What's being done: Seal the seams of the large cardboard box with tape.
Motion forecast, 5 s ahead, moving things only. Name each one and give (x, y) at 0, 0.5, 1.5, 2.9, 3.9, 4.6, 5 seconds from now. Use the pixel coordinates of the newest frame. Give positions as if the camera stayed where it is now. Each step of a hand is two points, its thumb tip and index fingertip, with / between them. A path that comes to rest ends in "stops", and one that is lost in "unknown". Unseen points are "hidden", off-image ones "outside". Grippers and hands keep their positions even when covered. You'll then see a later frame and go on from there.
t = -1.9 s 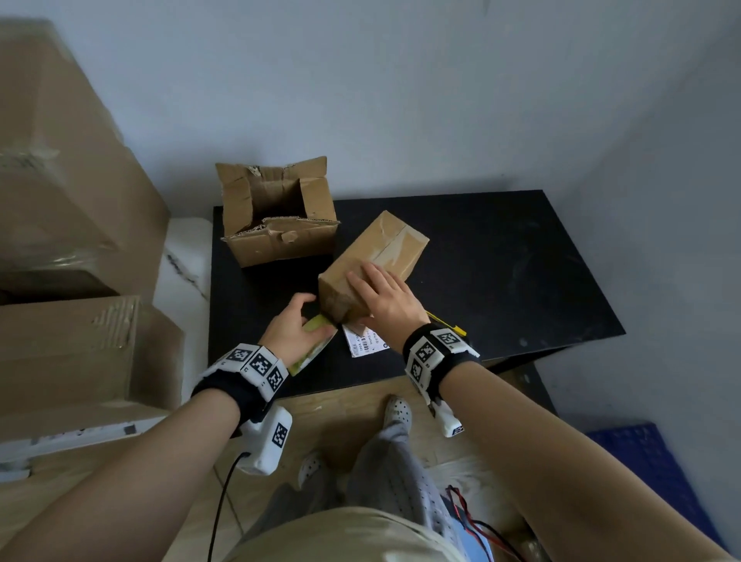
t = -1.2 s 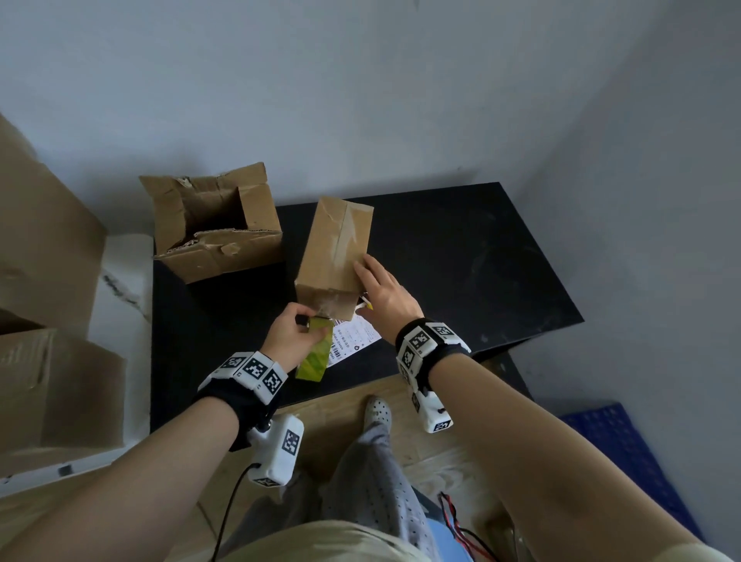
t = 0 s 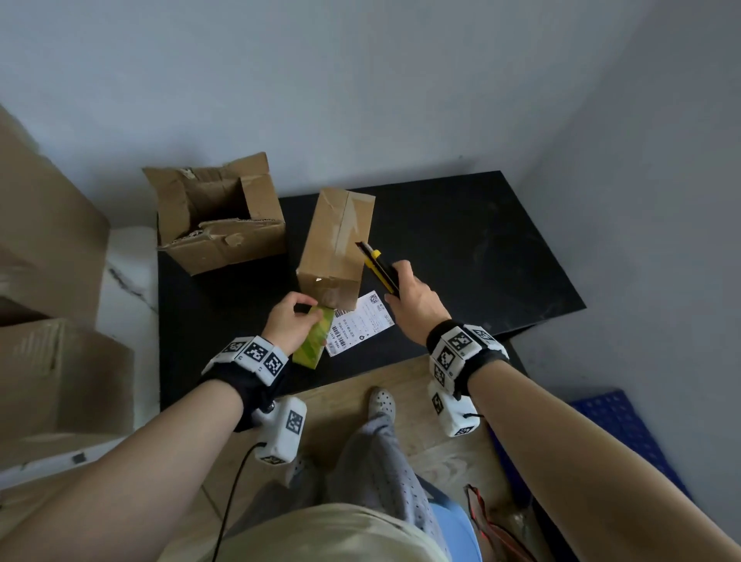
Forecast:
closed brown cardboard box: (337, 247) (337, 247) (337, 247) (336, 247) (337, 243) (338, 238) (325, 237)
roll of yellowish clear tape: (314, 336) (316, 338) (313, 341) (277, 326) (266, 337) (278, 342) (285, 345)
black and yellow utility knife: (381, 270) (344, 319) (371, 316) (349, 336) stops
left hand: (321, 309)/(317, 303) (317, 302)/(317, 304) (315, 305)/(316, 307) (295, 328)/(281, 323) (292, 362)/(302, 342) (314, 280)/(323, 255) (312, 277)/(322, 261)
right hand: (387, 294)/(389, 274) (377, 325)/(357, 296) (399, 325)/(388, 302) (337, 290)/(343, 282) (321, 291)/(318, 265) (320, 270)/(358, 239) (330, 274)/(348, 230)

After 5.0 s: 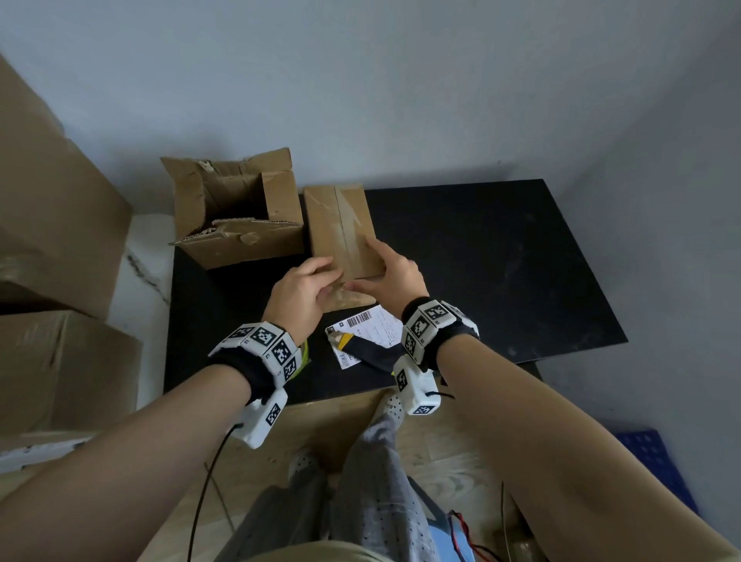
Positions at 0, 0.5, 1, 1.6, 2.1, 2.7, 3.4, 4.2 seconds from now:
roll of yellowish clear tape: (298, 357) (298, 357) (272, 352) (272, 333) (270, 319) (271, 314) (271, 307) (283, 300)
left hand: (326, 286)/(338, 269) (313, 293)/(327, 264) (289, 377)/(290, 364) (280, 350)/(285, 337) (273, 320)/(278, 318) (283, 291)/(282, 303) (306, 281)/(272, 301) (315, 271)/(284, 293)
right hand: (346, 284)/(369, 237) (368, 289)/(384, 250) (328, 347)/(327, 348) (304, 334)/(308, 325) (288, 307)/(294, 309) (320, 269)/(325, 274) (375, 264)/(380, 274) (380, 262)/(387, 271)

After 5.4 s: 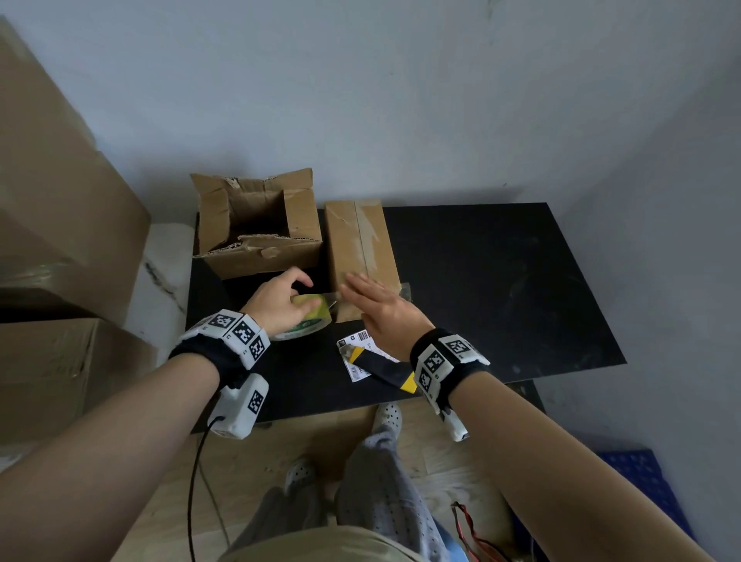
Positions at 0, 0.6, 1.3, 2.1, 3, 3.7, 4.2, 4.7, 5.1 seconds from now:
roll of yellowish clear tape: (303, 316) (294, 332) (285, 335) (276, 339) (275, 332) (286, 339) (283, 338) (261, 333) (249, 344)
black and yellow utility knife: (381, 367) (381, 367) (362, 353) (332, 330) (348, 349) (346, 360) (357, 368) stops
left hand: (319, 299)/(316, 290) (322, 310)/(317, 304) (318, 312)/(312, 305) (306, 301)/(304, 302) (298, 299)/(297, 299) (305, 307)/(304, 302) (305, 309)/(306, 305) (288, 312)/(289, 308) (278, 332)/(286, 315)
right hand: (367, 313)/(344, 285) (372, 319)/(361, 305) (361, 374)/(370, 343) (331, 343)/(340, 341) (356, 364)/(360, 356) (351, 371)/(355, 346) (346, 325)/(329, 288) (357, 323)/(338, 283) (291, 314)/(297, 303)

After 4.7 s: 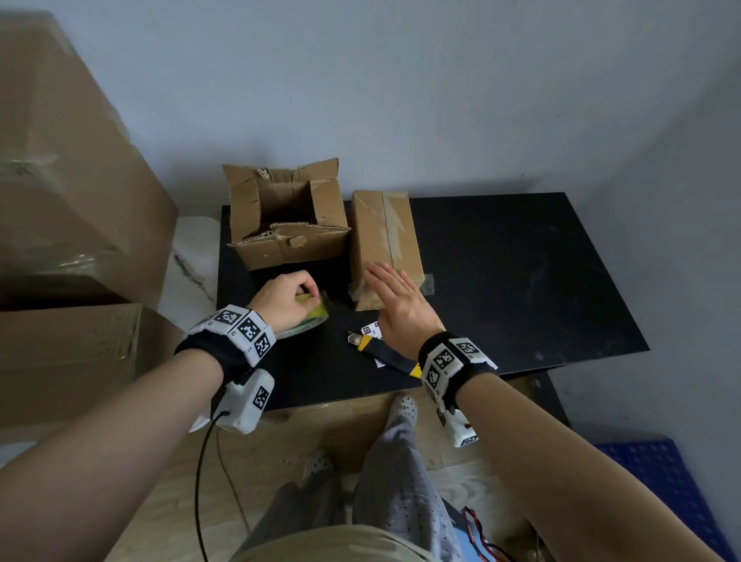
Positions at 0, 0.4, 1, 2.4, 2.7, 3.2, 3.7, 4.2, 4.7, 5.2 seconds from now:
roll of yellowish clear tape: (301, 315) (296, 321) (292, 333) hidden (311, 348) stops
left hand: (320, 298)/(320, 295) (312, 317)/(320, 300) (304, 338)/(300, 298) (328, 344)/(326, 332) (348, 316)/(346, 301) (355, 290)/(353, 271) (367, 289)/(354, 271) (350, 279)/(351, 279) (376, 287)/(368, 279) (353, 287)/(362, 279)
right hand: (386, 309)/(367, 270) (324, 299)/(328, 289) (315, 319)/(319, 330) (374, 343)/(373, 336) (397, 326)/(396, 311) (443, 309)/(434, 273) (436, 313)/(421, 277) (439, 272)/(430, 265) (417, 282)/(420, 278) (436, 279)/(423, 277)

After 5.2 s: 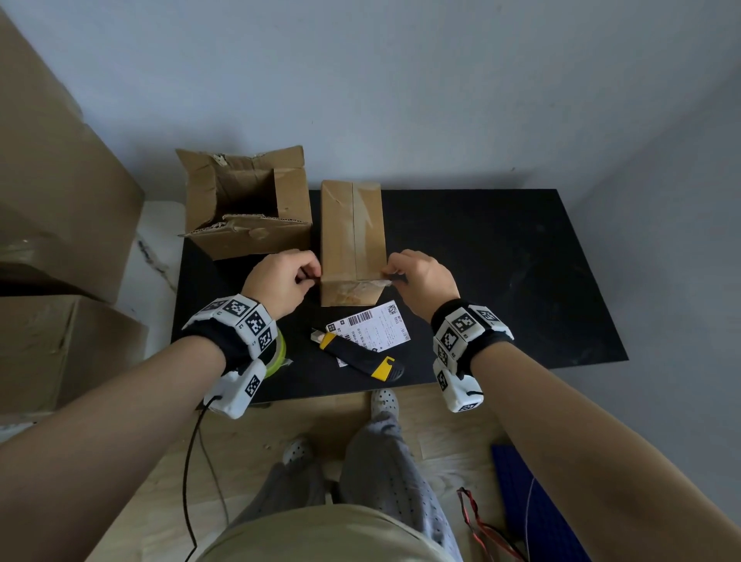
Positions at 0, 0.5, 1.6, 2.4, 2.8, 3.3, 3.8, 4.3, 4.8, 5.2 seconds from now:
closed brown cardboard box: (353, 242) (353, 242) (351, 237) (352, 229) (352, 228) (352, 226) (352, 225) (353, 226) (355, 225) (366, 225)
left hand: (312, 284)/(321, 276) (295, 282)/(309, 273) (318, 309)/(317, 272) (342, 271)/(319, 261) (341, 266)/(318, 265) (325, 263)/(318, 255) (326, 290)/(329, 251) (329, 293)/(316, 245) (324, 290)/(323, 245) (336, 280)/(348, 234)
right hand: (401, 279)/(388, 276) (411, 279)/(395, 268) (387, 311)/(384, 271) (359, 274)/(381, 274) (356, 270)/(390, 270) (387, 267)/(387, 272) (396, 293)/(375, 258) (392, 298)/(371, 257) (391, 301)/(381, 261) (353, 266)/(406, 224)

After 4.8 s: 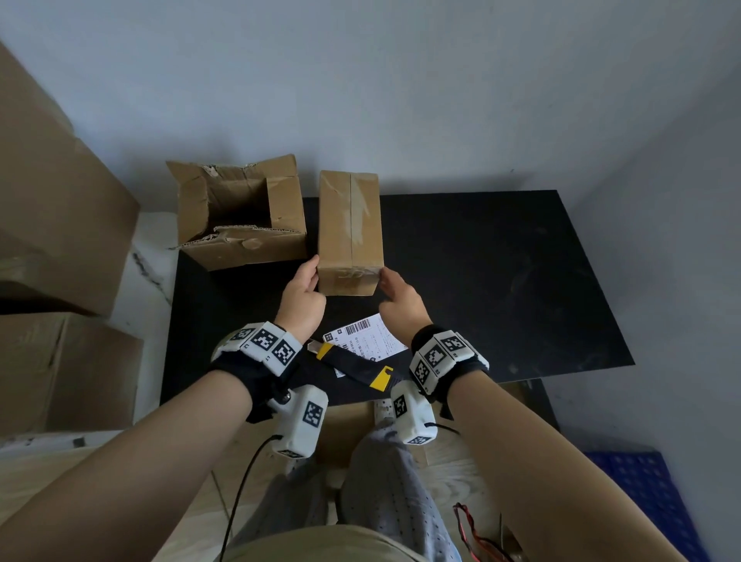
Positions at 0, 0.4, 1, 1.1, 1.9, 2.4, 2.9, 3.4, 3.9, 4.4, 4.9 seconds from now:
closed brown cardboard box: (350, 233) (361, 233) (383, 245) (392, 249) (390, 230) (374, 230) (374, 231) (369, 235) stops
roll of yellowish clear tape: (234, 351) (234, 351) (234, 351) (234, 351) (234, 351) (234, 351) (234, 351) (246, 395) (233, 379) (227, 350) (287, 322)
left hand: (319, 300)/(317, 254) (330, 290)/(342, 243) (350, 262)/(387, 221) (350, 251)/(395, 216) (400, 263)/(361, 199) (354, 260)/(345, 224) (345, 262)/(341, 233) (270, 338)/(279, 324) (242, 395)/(256, 380) (240, 358)/(251, 342) (290, 321)/(292, 313)
right hand: (388, 310)/(377, 269) (348, 275)/(402, 231) (401, 292)/(433, 227) (414, 292)/(434, 226) (408, 265)/(400, 252) (400, 266)/(402, 233) (405, 252)/(401, 234) (326, 329)/(323, 309) (286, 381)/(283, 364) (273, 339)/(278, 332) (327, 299)/(328, 292)

